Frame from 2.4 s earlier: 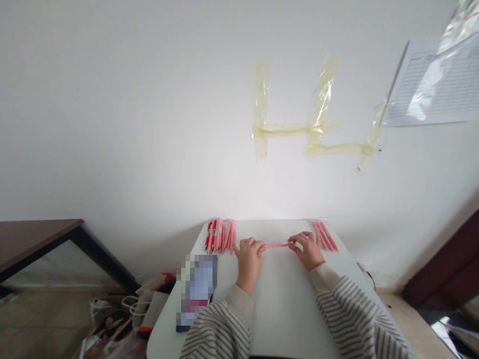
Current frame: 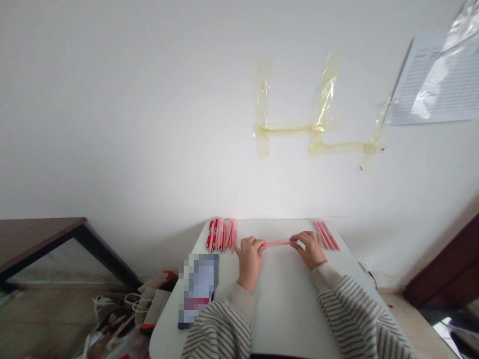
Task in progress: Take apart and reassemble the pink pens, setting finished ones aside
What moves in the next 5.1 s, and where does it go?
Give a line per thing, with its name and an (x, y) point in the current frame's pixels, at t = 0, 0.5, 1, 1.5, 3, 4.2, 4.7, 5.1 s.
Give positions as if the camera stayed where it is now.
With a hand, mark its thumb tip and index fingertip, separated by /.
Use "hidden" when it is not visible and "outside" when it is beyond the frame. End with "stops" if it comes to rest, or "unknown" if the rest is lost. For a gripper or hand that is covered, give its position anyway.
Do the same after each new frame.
pink pen barrel half: (268, 244) (268, 244) (268, 244) (268, 244) (268, 244) (264, 242) (258, 240) (255, 244)
pink pen tube section: (285, 242) (285, 242) (285, 242) (285, 243) (286, 243) (297, 237) stops
white pen refill: hidden hidden hidden hidden hidden (277, 238) (266, 233) (258, 235)
left hand: (264, 246)/(267, 246) (264, 247)/(267, 245) (265, 246)/(267, 245) (265, 245)/(268, 245) (265, 246)/(268, 245) (262, 243)/(264, 242) (256, 244)/(256, 243) (253, 245)/(251, 247)
right hand: (291, 241)/(290, 241) (291, 241)/(289, 239) (291, 242)/(290, 241) (290, 241)/(289, 241) (289, 243)/(287, 242) (299, 237)/(297, 236) stops

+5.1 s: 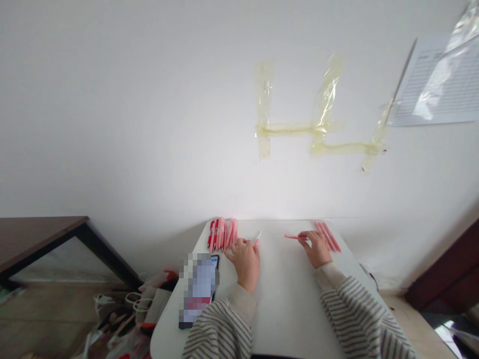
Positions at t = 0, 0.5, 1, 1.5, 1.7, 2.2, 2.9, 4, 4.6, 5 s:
pink pen tube section: (298, 237) (298, 238) (297, 239) (286, 250) (286, 251) (285, 251) (286, 247) stops
small pink pen tip: (287, 236) (287, 236) (286, 237) (275, 253) (275, 254) (274, 254) (276, 255) (273, 254) (269, 257) (268, 253)
left hand: (254, 245)/(252, 247) (254, 247)/(250, 247) (256, 248)/(253, 244) (275, 257)/(275, 250) (275, 256)/(276, 253) (274, 256)/(274, 254) (277, 258)/(278, 256) (274, 257)/(273, 253) (270, 260)/(267, 255) (267, 254)/(265, 258)
right hand: (300, 238)/(299, 238) (299, 239)/(298, 238) (298, 240)/(297, 239) (290, 249)/(288, 248) (289, 250)/(286, 249) (291, 249)/(290, 248) (291, 241)/(288, 238) (293, 244)/(291, 243) (297, 245)/(294, 244) (298, 244)/(295, 244)

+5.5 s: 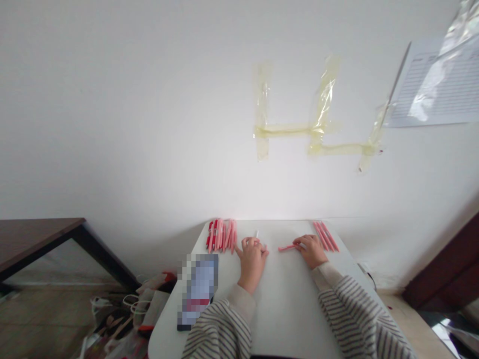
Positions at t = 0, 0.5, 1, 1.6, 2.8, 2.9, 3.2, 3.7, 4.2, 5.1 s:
pink pen tube section: (287, 247) (288, 248) (288, 249) (286, 250) (285, 258) (285, 259) (285, 257) (283, 253) stops
left hand: (266, 252)/(265, 254) (272, 256)/(272, 250) (275, 255)/(276, 255) (272, 255)/(272, 254) (262, 250)/(263, 252) (263, 251)/(263, 252) (262, 253)/(263, 252) (262, 250)/(263, 251) (260, 252)/(261, 251) (253, 247)/(253, 250)
right hand: (296, 244)/(293, 244) (296, 245)/(293, 244) (296, 245)/(293, 244) (294, 244)/(291, 244) (293, 246)/(285, 246) (291, 250)/(284, 247) (289, 253)/(284, 253) (285, 250)/(279, 248) (286, 250)/(278, 245) (294, 246)/(288, 242)

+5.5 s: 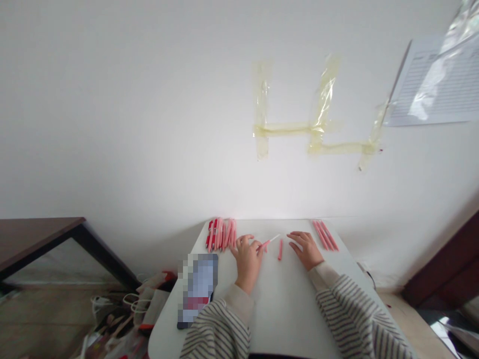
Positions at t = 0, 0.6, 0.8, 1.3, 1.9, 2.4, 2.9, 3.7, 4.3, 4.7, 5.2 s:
pink pen barrel half: (263, 246) (268, 248) (268, 248) (262, 245) (257, 242) (254, 246) (254, 246) (250, 244) (250, 245) (250, 245) hidden
left hand: (262, 247)/(263, 248) (267, 250)/(268, 248) (266, 249)/(267, 248) (259, 247)/(260, 246) (253, 245)/(254, 245) (252, 245)/(250, 248) (253, 245)/(251, 248) (247, 247)/(247, 246) (248, 244)/(244, 247) (249, 246)/(247, 245) (269, 253)/(268, 248)

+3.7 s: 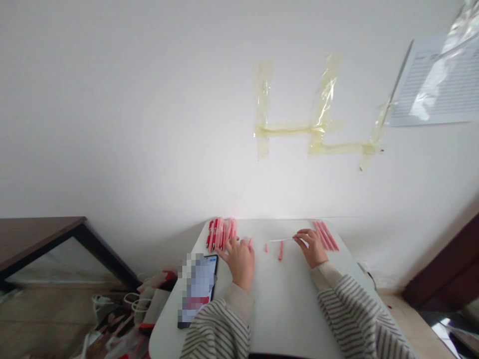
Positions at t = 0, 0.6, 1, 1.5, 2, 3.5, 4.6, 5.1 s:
pink pen barrel half: (251, 244) (251, 245) (251, 245) hidden hidden hidden (249, 244) (264, 245)
white pen refill: (281, 240) (281, 240) (281, 240) (278, 247) (277, 248) (263, 245) (264, 251) (264, 251)
left hand: (248, 247)/(247, 245) (248, 244)/(245, 246) (250, 246)/(247, 244) (269, 253)/(269, 248) (268, 251)/(268, 249) (261, 254)/(260, 255) (246, 247)/(246, 249) (260, 248)/(261, 246)
right hand: (295, 237)/(293, 238) (295, 238)/(292, 238) (295, 238)/(293, 237) (291, 242)/(288, 243) (289, 244)/(286, 244) (291, 246)/(288, 244) (292, 245)/(289, 243) (288, 245)/(284, 241)

